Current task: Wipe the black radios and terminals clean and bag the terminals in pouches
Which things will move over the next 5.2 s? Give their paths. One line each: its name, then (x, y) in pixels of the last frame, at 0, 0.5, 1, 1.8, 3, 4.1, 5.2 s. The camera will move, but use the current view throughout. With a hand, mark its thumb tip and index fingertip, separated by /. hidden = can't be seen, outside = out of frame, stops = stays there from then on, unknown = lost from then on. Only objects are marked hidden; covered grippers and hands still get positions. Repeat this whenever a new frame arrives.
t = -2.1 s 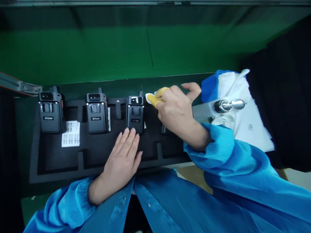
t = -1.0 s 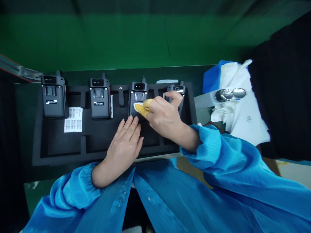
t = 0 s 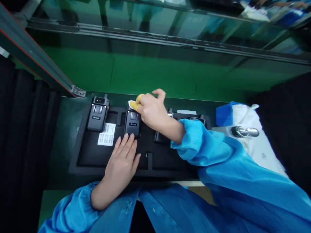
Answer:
small white wiping cloth: (131, 104) (132, 108) (135, 104) (133, 108) (125, 121) (136, 123) (101, 99)
left hand: (137, 152)/(138, 141) (138, 152)/(138, 140) (138, 152)/(138, 140) (138, 151)/(138, 140) (138, 151)/(138, 140) (138, 152)/(138, 145) (106, 142)/(102, 127)
right hand: (136, 103)/(134, 110) (138, 109)/(137, 114) (141, 107)/(139, 114) (138, 109)/(138, 116) (131, 125)/(132, 134) (143, 127)/(140, 131) (109, 98)/(106, 104)

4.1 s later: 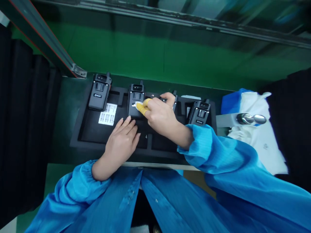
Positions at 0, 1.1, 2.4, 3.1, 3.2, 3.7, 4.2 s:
small white wiping cloth: (138, 105) (103, 78) (98, 84) (114, 82) (118, 74) (106, 82) (101, 77)
left hand: (138, 132)/(138, 126) (107, 122)/(103, 107) stops
right hand: (145, 109)/(141, 114) (110, 77)/(108, 85) (98, 77)/(105, 85) (120, 76)/(118, 86) (124, 70)/(120, 79) (113, 77)/(112, 87) (105, 72)/(108, 83)

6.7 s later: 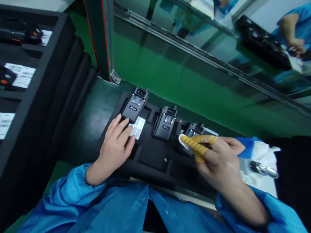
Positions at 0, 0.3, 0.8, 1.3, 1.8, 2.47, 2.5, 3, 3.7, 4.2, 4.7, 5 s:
small white wiping cloth: (183, 140) (203, 169) (200, 175) (195, 172) (219, 155) (186, 111) (187, 111) (184, 108) (176, 110) (184, 112) (169, 105) (180, 113)
left hand: (132, 134)/(132, 128) (135, 139)/(129, 147) (136, 139)/(130, 145) (137, 137)/(132, 145) (171, 155)/(176, 146) (168, 152)/(173, 140) (168, 152)/(173, 140) (168, 152)/(173, 140) (170, 152)/(174, 141) (169, 152)/(173, 142) (169, 152)/(170, 144) (169, 152)/(170, 144)
right hand: (196, 148)/(186, 148) (213, 179)/(205, 176) (203, 180)/(201, 176) (199, 178)/(196, 173) (222, 163)/(213, 155) (193, 113)/(184, 119) (195, 113)/(186, 119) (193, 108)/(184, 114) (185, 112)/(177, 117) (189, 112)/(187, 122) (176, 105)/(170, 112) (189, 114)/(183, 124)

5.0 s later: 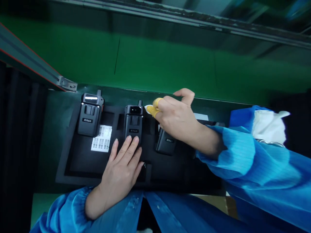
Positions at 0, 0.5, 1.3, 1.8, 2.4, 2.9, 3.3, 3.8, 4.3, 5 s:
small white wiping cloth: (148, 109) (155, 109) (95, 101) (130, 95) (216, 115) (242, 119) (241, 123) (240, 132) (223, 133) (216, 127)
left hand: (140, 159)/(142, 149) (119, 159)/(121, 148) (102, 151)/(99, 137) (101, 150)/(97, 134) (158, 172)/(162, 159) (169, 168)/(172, 155) (165, 165)/(173, 155) (205, 188)/(212, 177) (203, 180)/(209, 168) (199, 179)/(207, 168)
right hand: (156, 108)/(156, 119) (164, 112)/(160, 117) (97, 100)/(104, 107) (134, 90)/(142, 103) (228, 121)/(214, 123) (254, 125)/(238, 127) (256, 131)/(241, 132) (255, 139)/(234, 133) (235, 139)/(219, 141) (229, 133)/(217, 140)

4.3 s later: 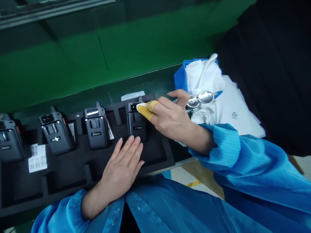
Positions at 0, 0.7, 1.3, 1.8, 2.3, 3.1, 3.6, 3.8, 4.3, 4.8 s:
small white wiping cloth: (141, 107) (131, 105) (160, 104) (187, 126) hidden hidden hidden hidden hidden hidden
black handheld radio: (57, 133) (57, 133) (57, 133) (57, 133) (57, 133) (49, 135) (45, 129) (46, 128) (47, 131) (47, 131)
black handheld radio: (97, 128) (97, 128) (97, 128) (97, 128) (97, 128) (97, 128) (97, 128) (97, 128) (97, 128) (95, 122)
black handheld radio: (137, 122) (137, 122) (137, 122) (137, 122) (137, 122) (141, 118) (135, 108) (135, 107) (132, 110) (132, 110)
left hand: (141, 158)/(143, 145) (139, 158)/(143, 145) (140, 158)/(143, 146) (139, 160)/(144, 149) (86, 182)/(88, 176) (61, 147)/(32, 138) (33, 139)/(45, 132) (29, 145)/(47, 133) (15, 167)/(7, 152) (34, 155)/outside
right hand: (148, 109)/(145, 115) (141, 105)/(141, 115) (169, 107)/(163, 115) (195, 133)/(195, 140) (204, 137)/(201, 126) (131, 136)/(153, 113) (147, 116)/(134, 115) (143, 122)/(146, 111) (97, 148)/(112, 112) (87, 135)/(105, 114)

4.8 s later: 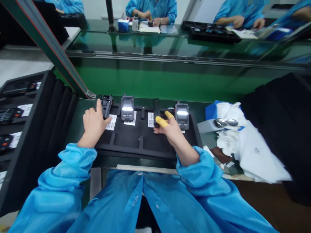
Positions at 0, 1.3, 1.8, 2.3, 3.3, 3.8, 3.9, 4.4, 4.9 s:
small white wiping cloth: hidden hidden hidden hidden (224, 121) (182, 105) (180, 109) (183, 118) (178, 111)
black handheld radio: (104, 107) (111, 104) stops
left hand: (111, 118)/(97, 100) (103, 105)/(106, 106) unknown
right hand: (154, 117)/(162, 112) (171, 127)/(175, 112) (256, 149)/(253, 140) (272, 175)/(263, 167) (239, 125)/(225, 127) (189, 106)/(180, 109) (185, 112)/(178, 116) (190, 120)/(179, 121) (183, 113)/(177, 117)

